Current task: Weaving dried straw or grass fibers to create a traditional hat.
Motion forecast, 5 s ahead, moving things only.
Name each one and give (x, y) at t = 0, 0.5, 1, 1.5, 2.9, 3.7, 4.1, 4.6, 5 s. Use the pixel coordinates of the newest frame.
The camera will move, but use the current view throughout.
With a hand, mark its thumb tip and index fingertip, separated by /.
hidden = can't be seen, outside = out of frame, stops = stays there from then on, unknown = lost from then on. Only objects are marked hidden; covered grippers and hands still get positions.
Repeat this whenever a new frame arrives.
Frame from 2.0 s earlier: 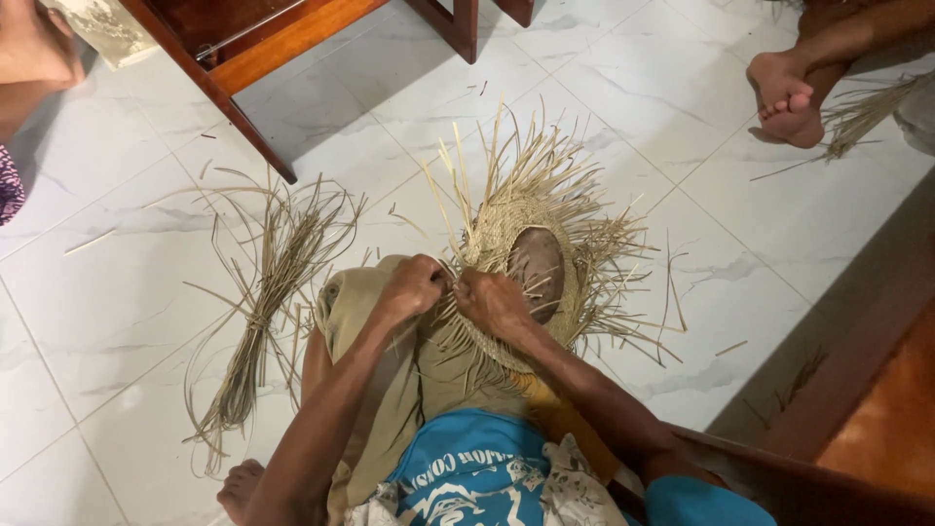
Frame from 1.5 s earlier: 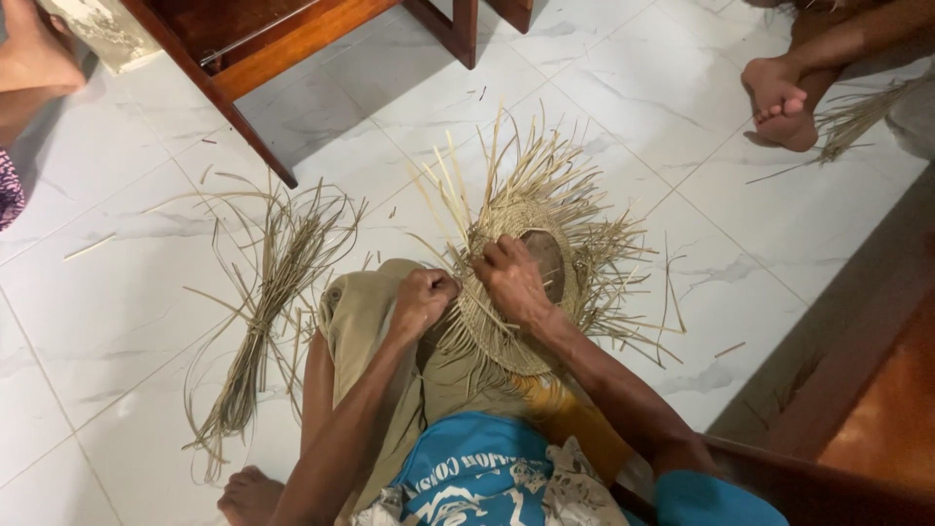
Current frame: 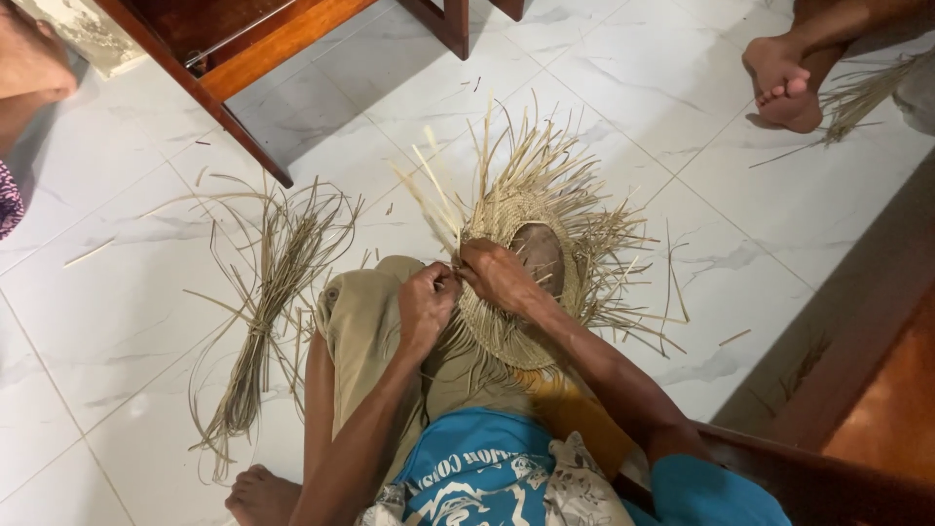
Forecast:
right hand: (460, 271)/(462, 267) (458, 271)/(459, 268) (468, 279)/(474, 278) (486, 288)/(473, 294) (432, 312)/(434, 304) (497, 242)/(481, 253) (511, 244)/(477, 245) (471, 255)/(468, 260) (467, 286)/(476, 283)

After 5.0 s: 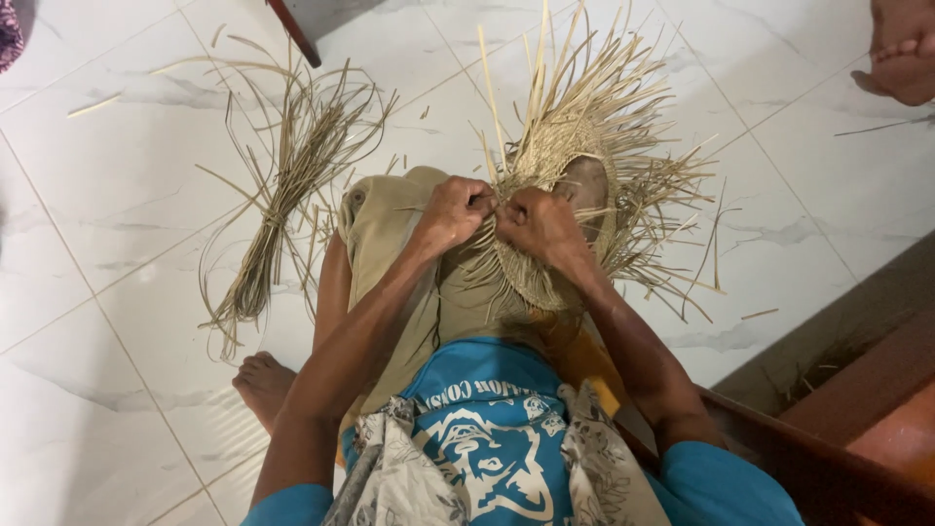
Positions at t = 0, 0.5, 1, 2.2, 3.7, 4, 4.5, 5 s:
left hand: (487, 203)/(496, 204) (492, 205)/(495, 206) (489, 208)/(494, 213) (490, 204)/(493, 205) (505, 174)/(497, 196) (491, 202)/(484, 201) (480, 202)/(487, 203) (481, 205)/(486, 206)
right hand: (503, 222)/(513, 219) (520, 193)/(525, 190) (503, 206)/(504, 199) (510, 206)/(504, 210) (515, 208)/(515, 179) (503, 214)/(508, 210) stops

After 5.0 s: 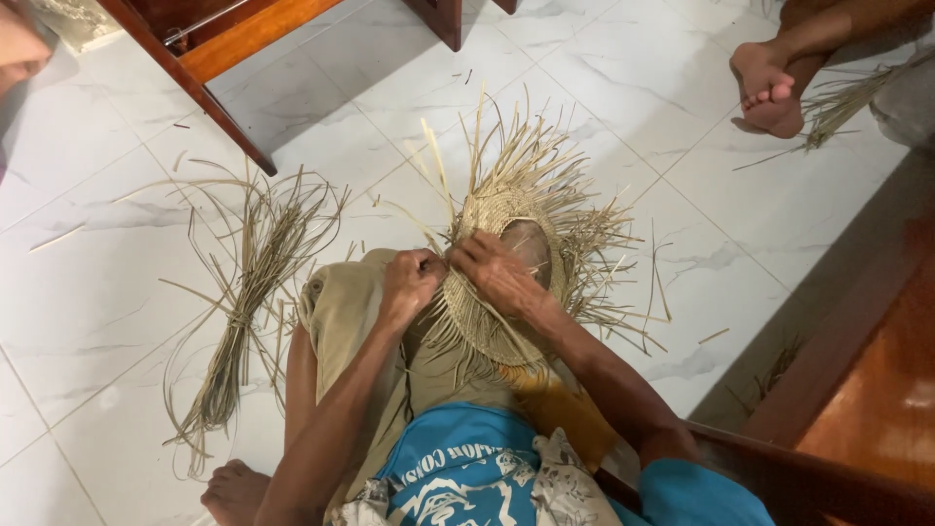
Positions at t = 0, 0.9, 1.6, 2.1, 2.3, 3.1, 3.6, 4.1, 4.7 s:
left hand: (439, 269)/(444, 269) (441, 268)/(444, 271) (442, 269)/(449, 272) (446, 269)/(451, 272) (453, 266)/(451, 272) (452, 267)/(450, 271) (451, 264)/(453, 280) (459, 263)/(453, 264) (454, 242)/(448, 257)
right hand: (459, 269)/(458, 270) (456, 267)/(458, 262) (457, 266)/(462, 264) (462, 267)/(458, 268) (460, 252)/(455, 255) (463, 254)/(462, 257) (474, 281)/(468, 280) (468, 263)/(456, 258) (459, 271)/(452, 250)

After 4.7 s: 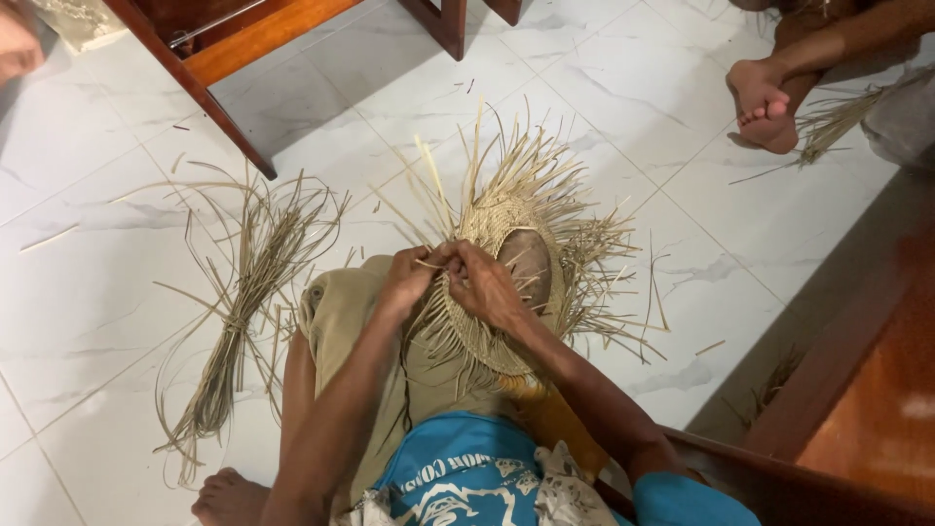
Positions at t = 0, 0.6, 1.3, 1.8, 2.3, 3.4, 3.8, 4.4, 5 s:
left hand: (448, 247)/(442, 262) (431, 273)/(434, 275) (441, 276)/(445, 278) (433, 279)/(439, 282) (433, 277)/(439, 276) (439, 278)/(445, 273) (437, 274)/(444, 275) (436, 278)/(439, 280) (448, 267)/(443, 270)
right hand: (452, 276)/(446, 255) (452, 283)/(459, 285) (451, 265)/(458, 260) (444, 279)/(449, 271) (449, 279)/(449, 276) (444, 264)/(451, 253) (459, 280)/(457, 285) (449, 269)/(448, 264) (468, 279)/(458, 277)

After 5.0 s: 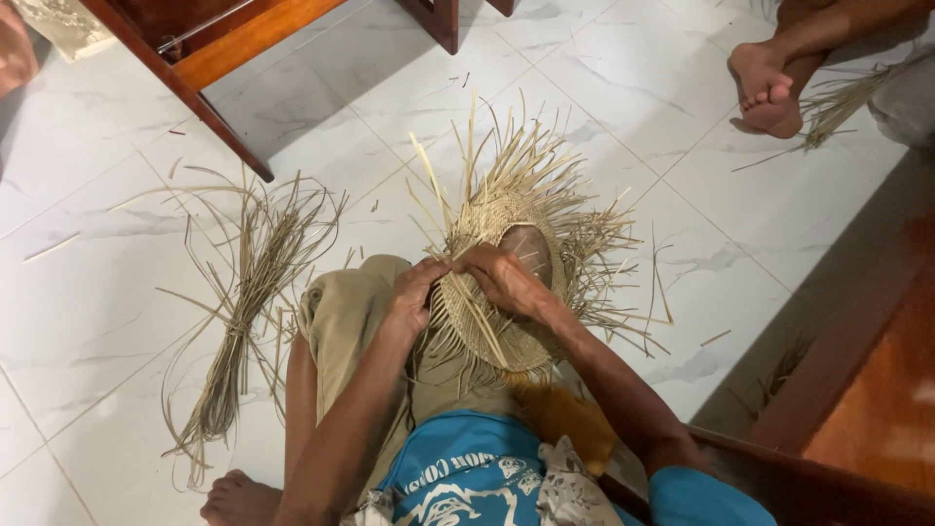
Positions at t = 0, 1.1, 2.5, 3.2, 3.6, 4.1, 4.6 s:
left hand: (448, 261)/(444, 265) (433, 258)/(439, 257) (432, 257)/(440, 262) (447, 252)/(446, 254) (444, 253)/(455, 248) (446, 251)/(451, 252) (447, 251)/(447, 250)
right hand: (469, 273)/(458, 271) (447, 264)/(450, 270) (457, 272)/(448, 259) (447, 239)/(444, 241) (456, 243)/(457, 235) (463, 257)/(460, 262) (461, 240)/(462, 234)

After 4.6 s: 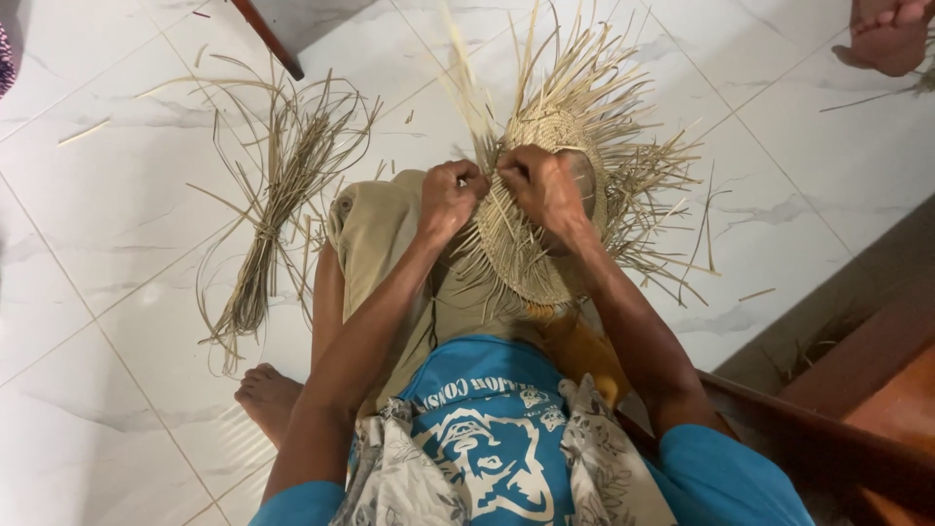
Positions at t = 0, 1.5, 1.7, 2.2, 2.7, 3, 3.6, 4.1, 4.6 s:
right hand: (503, 174)/(504, 169) (497, 190)/(491, 193) (494, 193)/(498, 194) (496, 189)/(500, 189) (503, 184)/(498, 176) (495, 176)/(495, 164) (493, 163)/(494, 160) (500, 193)/(496, 195) (497, 161)/(498, 157)

